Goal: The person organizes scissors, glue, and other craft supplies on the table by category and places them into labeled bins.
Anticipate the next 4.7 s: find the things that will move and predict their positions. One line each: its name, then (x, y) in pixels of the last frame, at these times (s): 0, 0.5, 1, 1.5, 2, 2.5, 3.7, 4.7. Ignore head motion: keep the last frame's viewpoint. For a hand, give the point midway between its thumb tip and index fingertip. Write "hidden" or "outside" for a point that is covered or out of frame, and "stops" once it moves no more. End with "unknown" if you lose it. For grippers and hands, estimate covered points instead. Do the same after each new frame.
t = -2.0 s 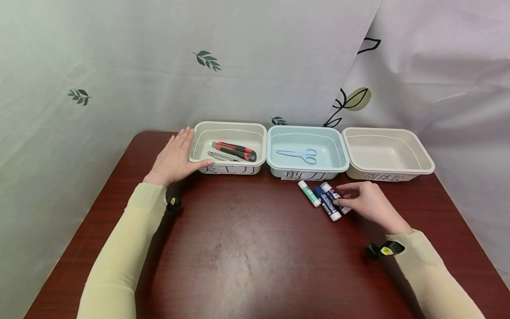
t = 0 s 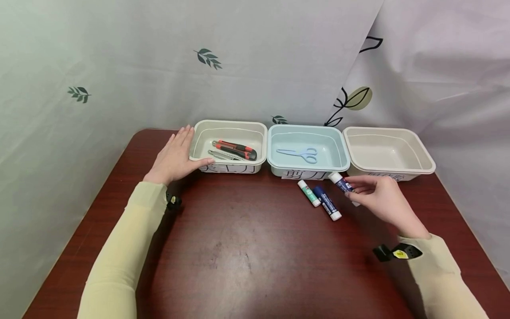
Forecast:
blue glue stick with white cap: (345, 188) (360, 173) (380, 138) (375, 141) (369, 151) (362, 159) stops
blue glue stick with blue cap: (327, 202) (327, 202) (327, 202) (327, 202) (327, 202) (327, 202) (327, 202) (356, 190)
right hand: (346, 189) (361, 172) (382, 137) (375, 139) (368, 150) (369, 151) (381, 164) (357, 191)

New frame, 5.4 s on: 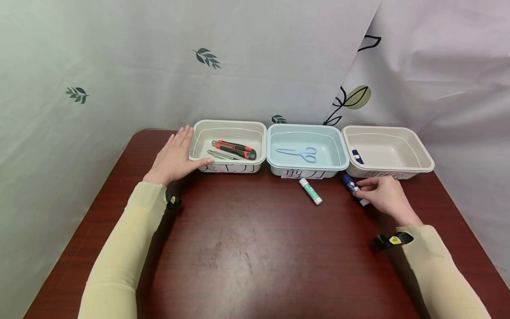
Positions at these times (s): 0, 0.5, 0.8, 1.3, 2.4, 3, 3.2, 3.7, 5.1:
blue glue stick with blue cap: (355, 189) (359, 184) (374, 174) (397, 152) (386, 145) (378, 152) stops
right hand: (356, 190) (361, 185) (375, 175) (398, 153) (386, 144) (379, 153) (381, 153) (387, 141) (385, 126)

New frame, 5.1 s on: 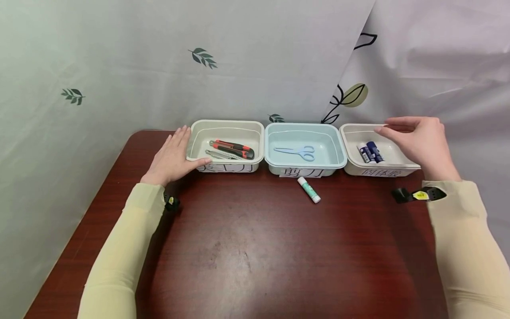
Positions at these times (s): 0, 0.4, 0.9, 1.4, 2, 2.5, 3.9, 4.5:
right hand: (382, 123) (369, 133) (344, 149) (326, 164) (314, 182) (310, 189) (307, 191) (307, 193)

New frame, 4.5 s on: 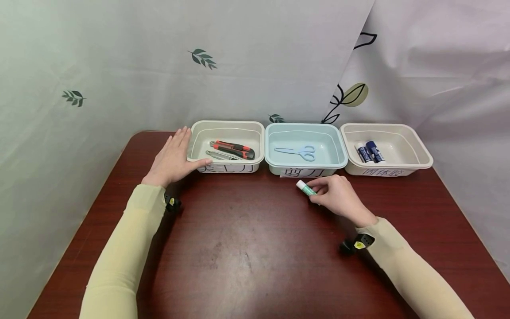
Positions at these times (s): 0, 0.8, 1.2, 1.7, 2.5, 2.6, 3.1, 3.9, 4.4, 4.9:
green and white glue stick: (308, 191) (318, 183) (330, 175) (345, 167) (370, 157) (373, 156) (388, 150) (399, 137) (395, 142) (392, 146)
right hand: (308, 193) (317, 185) (328, 177) (344, 168) (372, 157) (375, 155) (390, 149) (400, 135) (397, 140) (395, 144)

